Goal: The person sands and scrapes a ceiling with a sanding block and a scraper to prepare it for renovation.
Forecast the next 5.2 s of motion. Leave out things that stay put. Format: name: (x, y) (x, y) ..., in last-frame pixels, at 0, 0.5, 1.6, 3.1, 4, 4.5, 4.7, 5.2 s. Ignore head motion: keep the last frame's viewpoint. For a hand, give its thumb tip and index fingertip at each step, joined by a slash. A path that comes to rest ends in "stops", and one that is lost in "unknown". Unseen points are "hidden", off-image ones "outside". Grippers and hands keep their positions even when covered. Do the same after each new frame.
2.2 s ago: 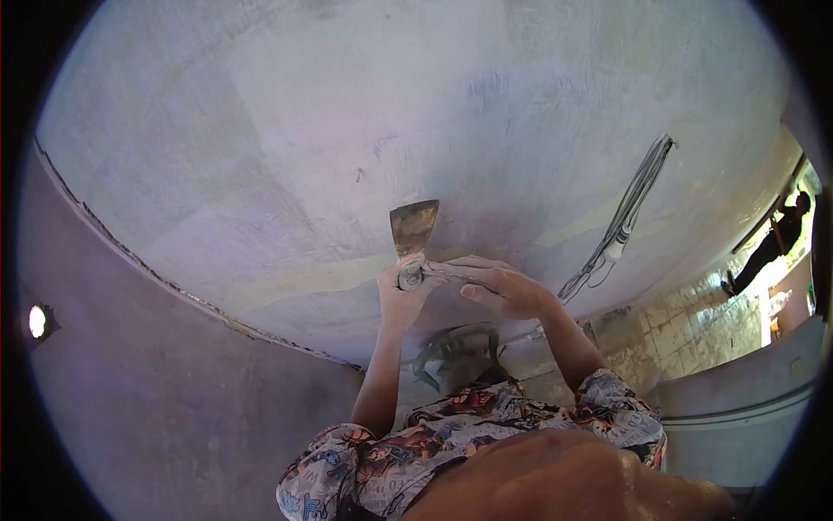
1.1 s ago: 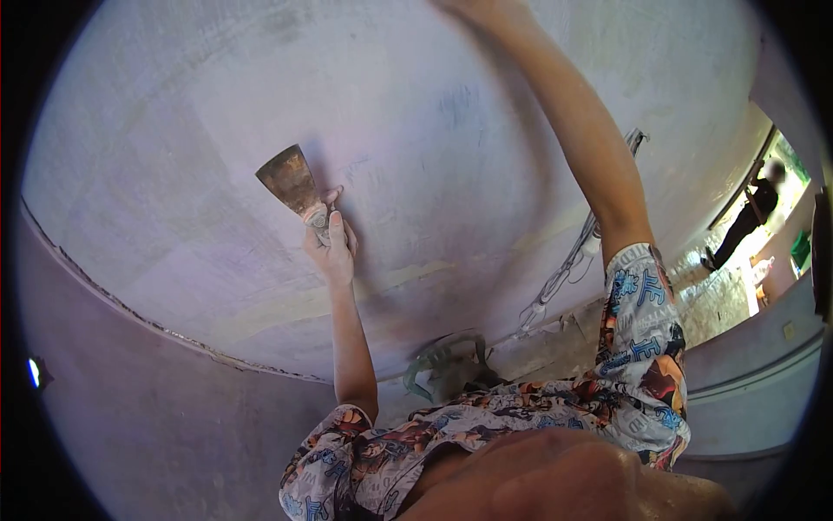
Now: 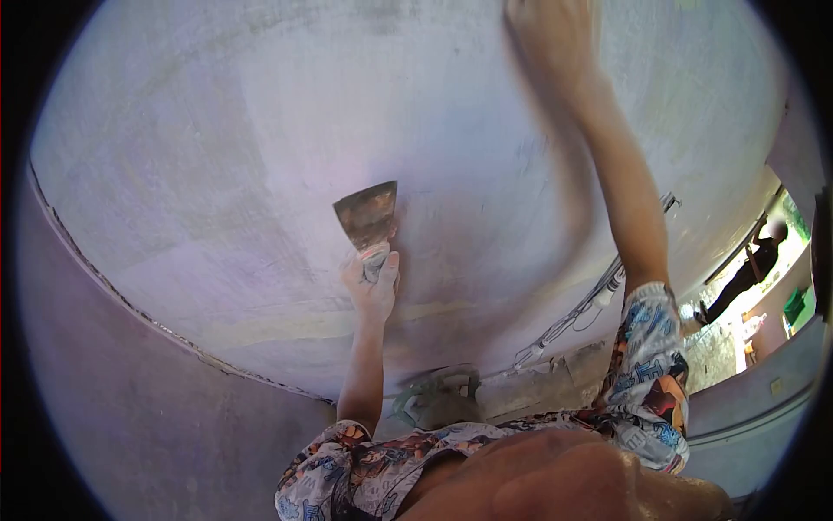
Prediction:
metal scraper with grey handle: (372, 240) (367, 247) (358, 251) (364, 246) (360, 331) (473, 314) (472, 318) (442, 334)
folded sandpaper pad: (536, 10) (547, 54) (561, 95) (527, 119) (488, 312) (485, 341) (479, 347) (448, 372)
left hand: (390, 248)/(386, 246) (392, 254)/(386, 257) (386, 250)/(385, 278) (390, 247)/(388, 240) (392, 327)/(396, 323) (475, 340)/(473, 324) (475, 346)/(470, 327) (453, 380)/(444, 360)
right hand: outside (518, 57)/(518, 22) (535, 128)/(538, 98) (520, 137)/(502, 108) (487, 324)/(473, 310) (497, 334)/(485, 331) (494, 336)/(480, 334) (456, 354)/(440, 352)

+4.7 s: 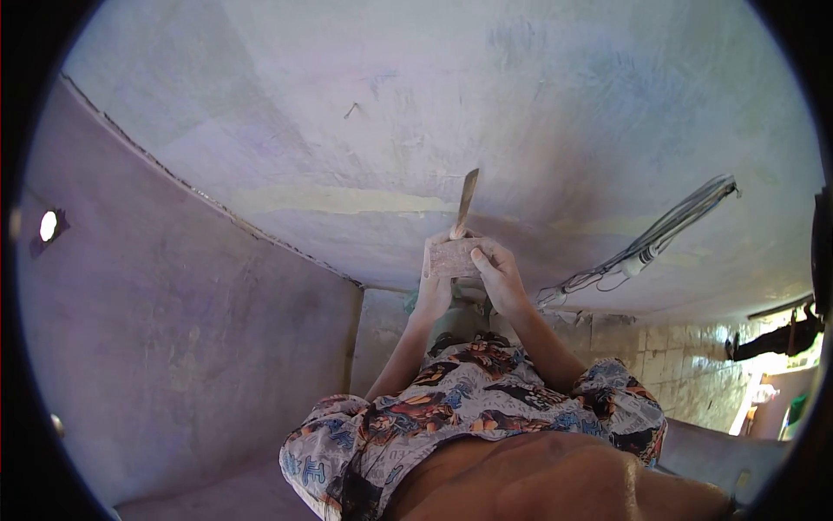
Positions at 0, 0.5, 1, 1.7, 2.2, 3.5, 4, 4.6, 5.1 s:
metal scraper with grey handle: (459, 225) (423, 233) (381, 249) (382, 231) (427, 217) (417, 241) (487, 227) (495, 181) (500, 159)
folded sandpaper pad: (456, 258) (414, 273) (384, 293) (375, 278) (381, 271) (390, 252) (375, 242) (363, 233) (354, 180)
left hand: (452, 255)/(456, 235) (419, 283)/(416, 260) (400, 306)/(389, 291) (373, 271)/(344, 275) (355, 268)/(360, 268) (411, 258)/(383, 234) (386, 257)/(356, 228) (381, 243)/(355, 210) (375, 196)/(349, 160)
right hand: (471, 252)/(460, 245) (423, 256)/(410, 249) (387, 267)/(377, 265) (381, 253)/(383, 259) (428, 249)/(433, 239) (429, 275)/(407, 249) (508, 238)/(492, 213) (519, 144)/(534, 110) (475, 110)/(469, 86)

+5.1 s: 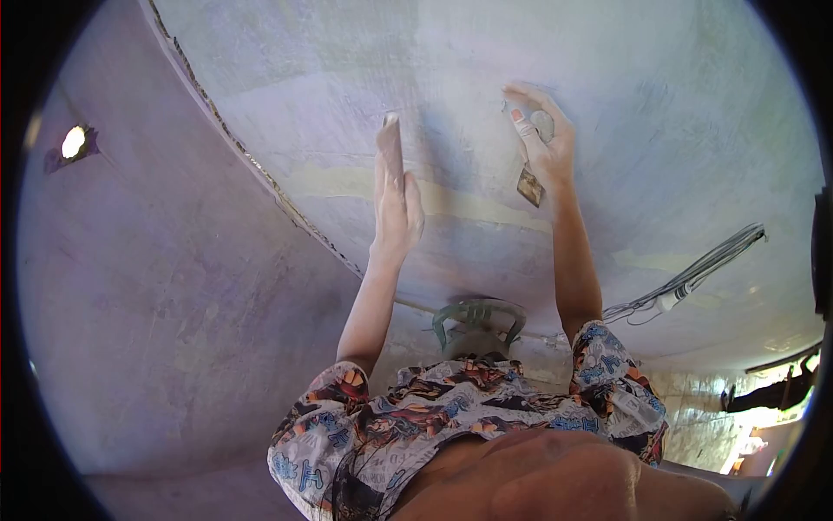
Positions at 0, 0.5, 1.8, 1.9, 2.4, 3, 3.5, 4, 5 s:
metal scraper with grey handle: (534, 163) (518, 138) (507, 132) (508, 133) (508, 132) (511, 137) (510, 136) (509, 135) (519, 141)
folded sandpaper pad: (392, 151) (424, 30) (410, 27) (412, 22) outside outside outside (456, 8) outside
left hand: (408, 172)/(392, 130) (454, 55)/(436, 11) (421, 51)/(413, 16) outside (443, 25)/outside outside outside (475, 19)/outside outside
right hand: (516, 112)/(515, 89) (487, 125)/(486, 109) (478, 131)/(481, 108) (478, 131)/(481, 108) (478, 131)/(481, 105) (492, 136)/(485, 104) (492, 137)/(486, 106) (491, 137)/(484, 103) (506, 139)/(498, 104)

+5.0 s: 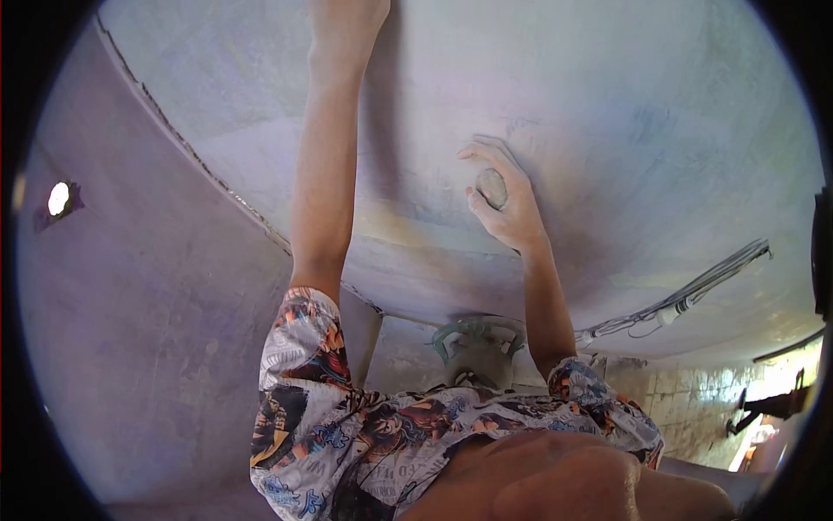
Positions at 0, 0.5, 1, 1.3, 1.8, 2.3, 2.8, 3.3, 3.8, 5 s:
metal scraper with grey handle: (491, 190) (521, 209) (526, 218) (524, 217) (526, 217) (526, 218) (526, 216) (525, 212) (527, 213) (539, 215)
folded sandpaper pad: (407, 21) (404, 5) (409, 44) (395, 57) (375, 77) (439, 189) (419, 148) (354, 63) hidden (533, 59)
left hand: outside (442, 4)/outside (438, 68)/(435, 22) outside (391, 99)/(383, 55) (473, 202)/(437, 168) (458, 168)/(420, 128) (422, 103)/(381, 61) (430, 40)/outside (499, 48)/(525, 14)
right hand: (477, 188)/(467, 153) (508, 183)/(513, 146) (512, 190)/(504, 181) (509, 190)/(500, 184) (508, 190)/(504, 190) (514, 187)/(512, 190) stops

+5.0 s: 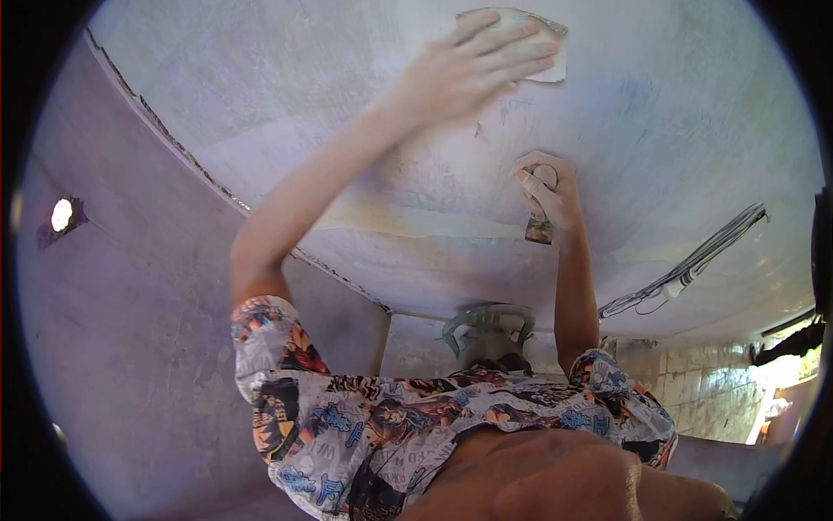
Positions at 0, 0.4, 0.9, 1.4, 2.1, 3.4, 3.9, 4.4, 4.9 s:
metal scraper with grey handle: (540, 204) (552, 209) (583, 203) (578, 203) (546, 220) (516, 244) (500, 257) (508, 251) (507, 248)
folded sandpaper pad: (521, 46) (560, 41) outside (435, 35) (476, 97) (500, 208) (508, 217) (530, 205) (488, 218)
left hand: (485, 37)/(509, 1) (521, 42)/(555, 11) (482, 19)/outside outside (460, 132)/(469, 98) (462, 231)/(467, 219) (456, 275)/(455, 273) (471, 256)/(480, 250) (508, 274)/(501, 254)
right hand: (517, 175)/(514, 180) (531, 177)/(527, 181) (576, 166)/(571, 169) (568, 171)/(563, 175) (528, 189)/(523, 182) (492, 225)/(496, 216) (502, 232)/(497, 206) (536, 222)/(521, 186) (482, 237)/(488, 227)

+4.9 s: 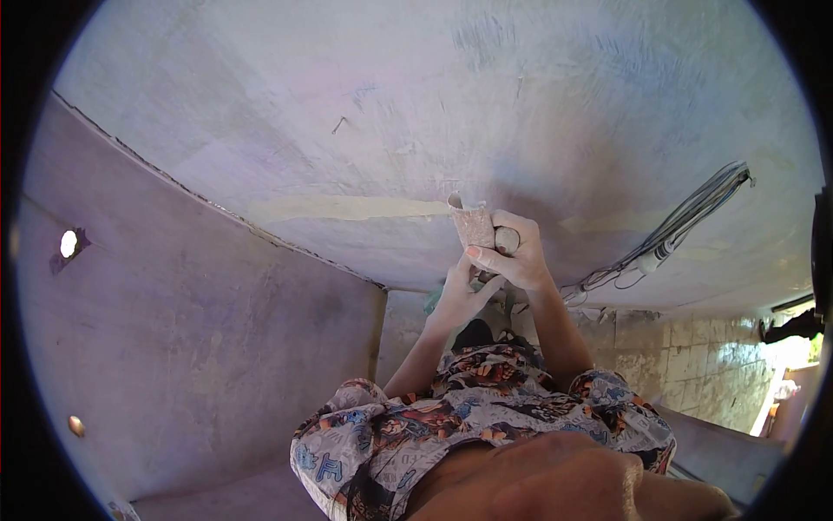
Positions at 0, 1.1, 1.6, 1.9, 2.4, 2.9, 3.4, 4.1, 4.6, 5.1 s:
metal scraper with grey handle: (497, 254) (422, 220) (443, 226) (453, 242) (447, 251) (453, 267) (458, 277) (435, 235) (419, 147) (436, 154)
folded sandpaper pad: (474, 228) (488, 214) (506, 201) (504, 218) (488, 259) (488, 255) (492, 255) (507, 271) outside outside
left hand: (500, 276)/(492, 255) (457, 208)/(443, 195) (424, 208)/(446, 207) (458, 247)/(457, 228) (441, 260)/(446, 235) (453, 275)/(451, 254) (417, 281)/(453, 271) (411, 206)/(418, 200) (387, 105)/(418, 97) (403, 118)/(426, 130)
right hand: (469, 249)/(475, 237) (487, 238)/(483, 199) (504, 215)/(506, 186) (505, 231)/(505, 207) (474, 294)/(477, 254) (496, 271)/(476, 249) (505, 271)/(476, 259) (509, 280)/(489, 261) outside outside

